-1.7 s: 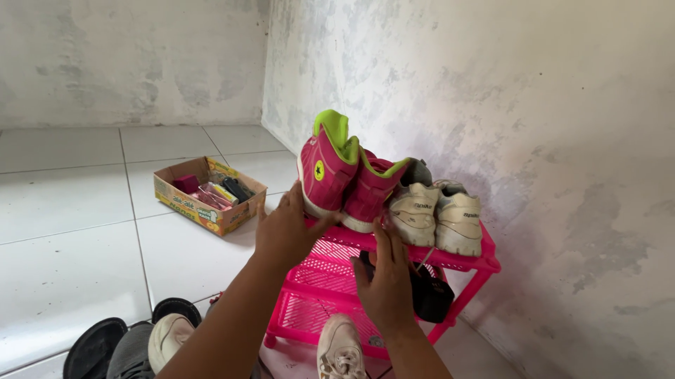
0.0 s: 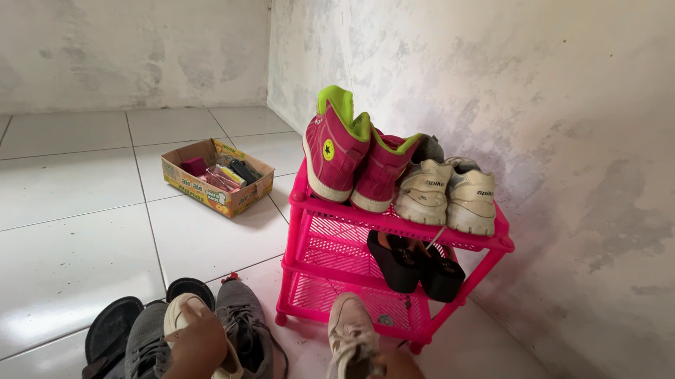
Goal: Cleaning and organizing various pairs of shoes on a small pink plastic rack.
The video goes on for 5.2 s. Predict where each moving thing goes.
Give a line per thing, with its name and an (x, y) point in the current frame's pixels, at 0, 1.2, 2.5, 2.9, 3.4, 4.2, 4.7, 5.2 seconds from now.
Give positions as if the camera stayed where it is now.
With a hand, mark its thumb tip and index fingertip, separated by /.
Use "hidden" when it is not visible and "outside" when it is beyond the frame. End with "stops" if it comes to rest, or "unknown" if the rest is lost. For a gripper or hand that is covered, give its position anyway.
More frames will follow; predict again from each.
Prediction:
cream low-top sneaker: (351, 337) (322, 247) (324, 229) (322, 228) (326, 251) stops
cream low-top sneaker: (197, 332) (274, 352) (366, 273) (363, 256) (376, 265) (375, 256) (371, 247) (368, 249)
black wedge sandal: (393, 260) (393, 260) (393, 260) (393, 260) (410, 260) stops
black wedge sandal: (440, 272) (440, 272) (440, 272) (440, 272) (445, 259) (450, 267) stops
left hand: (223, 330)/(205, 312) (269, 332)/(275, 321) (332, 266)/(342, 234) (332, 264)/(341, 233) (367, 299)/(368, 236) (365, 277)/(379, 239) (372, 276)/(381, 244) (378, 270)/(378, 248)
right hand: outside/(371, 374) (342, 264)/(350, 239) (344, 290)/(373, 244) (357, 273)/(371, 234) (407, 282)/(423, 247) (396, 274)/(426, 249) (396, 287)/(429, 248) (401, 281)/(421, 257)

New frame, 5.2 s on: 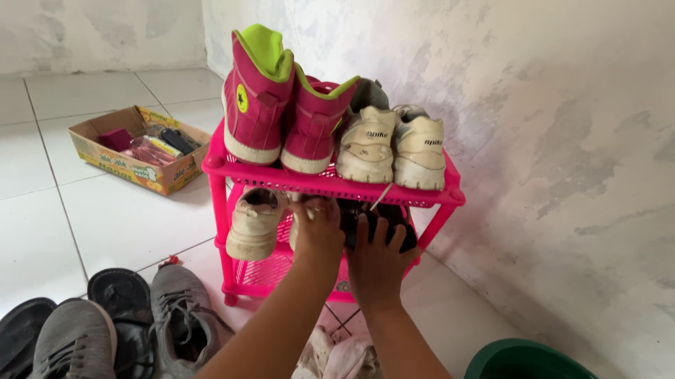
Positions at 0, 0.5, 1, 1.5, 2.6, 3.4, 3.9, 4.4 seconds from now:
gray knit sneaker: (76, 341) (76, 341) (76, 341) (76, 341) (76, 341) (107, 346) (172, 377) (292, 336)
gray knit sneaker: (185, 318) (185, 318) (185, 318) (185, 318) (185, 318) (190, 319) (278, 357) (357, 285)
black wedge sandal: (397, 226) (404, 230) (404, 239) (399, 229) (393, 236) stops
left hand: (324, 235)/(323, 211) (316, 247)/(331, 213) (320, 239)/(324, 202) (331, 264)/(342, 207) (129, 339)/(106, 284) (90, 340)/(97, 295) (167, 335)/(204, 300) (281, 320)/(292, 281)
right hand: (347, 244)/(367, 217) (357, 258)/(362, 215) (353, 248)/(355, 212) (343, 257)/(352, 203) (291, 288)/(285, 260) outside/(186, 364) outside/(296, 371) (361, 327)/(352, 294)

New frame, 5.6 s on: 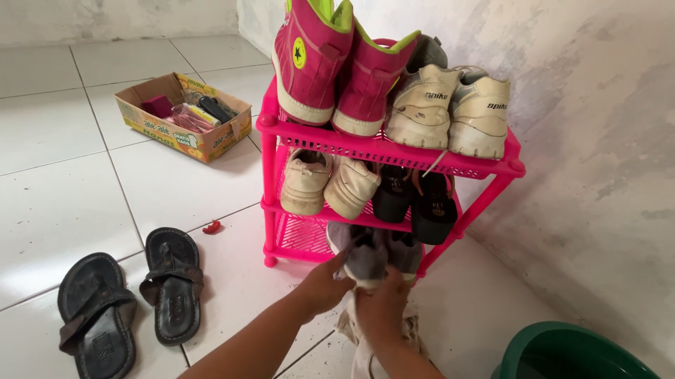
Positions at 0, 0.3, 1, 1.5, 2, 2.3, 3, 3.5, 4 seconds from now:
black flat thong sandal: (97, 316) (97, 316) (97, 316) (97, 316) (93, 311) (90, 308) (201, 269) (298, 301) (283, 238)
left hand: (352, 281)/(341, 251) (336, 271)/(328, 248) (235, 258)/(235, 248) (138, 311)/(74, 310) (149, 338)/(78, 360) (156, 335)/(60, 351) (232, 290)/(219, 299) (221, 317)/(188, 310) (196, 319)/(138, 325)
right hand: (361, 286)/(389, 265) (361, 285)/(359, 234) (346, 275)/(349, 235) (336, 279)/(334, 255) (315, 302)/(313, 283) (316, 309)/(314, 292) (294, 284)/(287, 298) (332, 322)/(340, 318) (312, 277)/(312, 269)

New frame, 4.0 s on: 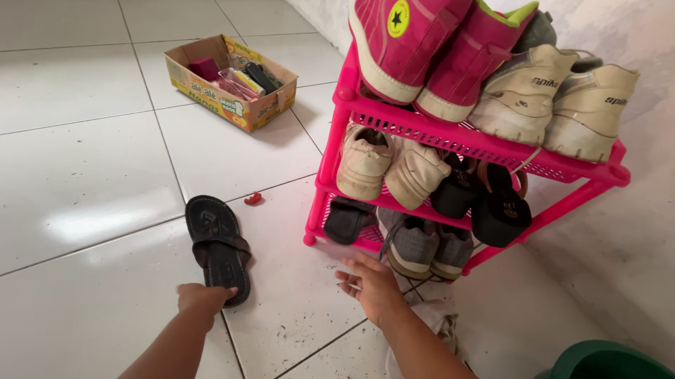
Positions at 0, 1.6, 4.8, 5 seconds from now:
black flat thong sandal: (218, 249) (370, 241) (357, 217) (357, 217)
left hand: (233, 289)/(178, 288) (238, 240)/(249, 243) unknown
right hand: (354, 262)/(353, 254) (376, 261)/(372, 255) (479, 242)/(433, 245) (472, 243)/(433, 244)

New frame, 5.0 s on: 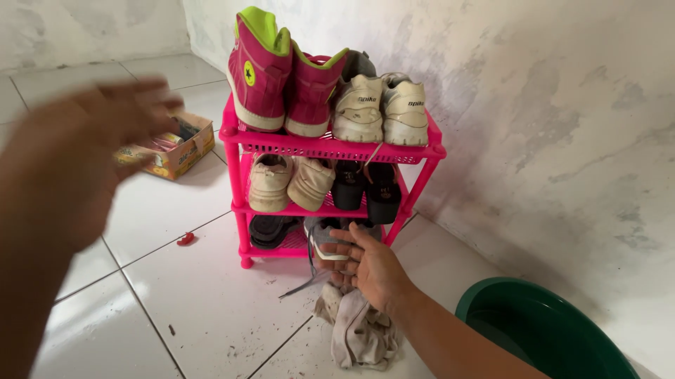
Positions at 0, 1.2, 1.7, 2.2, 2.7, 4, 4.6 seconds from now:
pale pinkish-white cloth: (355, 328) (355, 328) (355, 328) (352, 328) (376, 290) (251, 228) (244, 222)
dirty beige rag: (329, 304) (329, 304) (329, 304) (329, 304) (329, 304) (341, 315) (407, 274)
left hand: (155, 116)/(159, 91) (225, 227)/(227, 240) (228, 224)/(232, 243) (239, 247)/(236, 264) (244, 257)/(239, 266) (256, 236)/(253, 222) (246, 234)/(242, 221)
right hand: (355, 225)/(331, 234) (363, 224)/(366, 242) (364, 226)/(365, 234) (343, 299)/(347, 290) (384, 280)/(377, 270) (347, 326)/(340, 307) (422, 254)/(418, 240)

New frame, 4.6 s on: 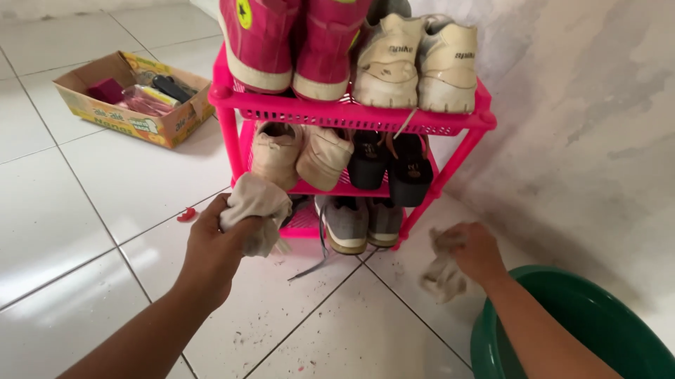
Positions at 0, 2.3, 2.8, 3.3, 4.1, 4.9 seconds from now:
pale pinkish-white cloth: (256, 213) (138, 214) (122, 217) (107, 212) (86, 214) (314, 250)
dirty beige rag: (445, 268) (277, 352) (220, 318) (200, 330) (285, 274) (348, 277)
left hand: (259, 224)/(256, 207) (153, 216)/(151, 202) (139, 216)/(136, 203) (123, 211)/(123, 196) (93, 208)/(82, 197) (308, 251)/(306, 239)
right hand: (461, 244)/(456, 228) outside/(287, 361) (243, 303)/(216, 295) (241, 313)/(210, 306) (295, 289)/(286, 262) (322, 276)/(327, 232)

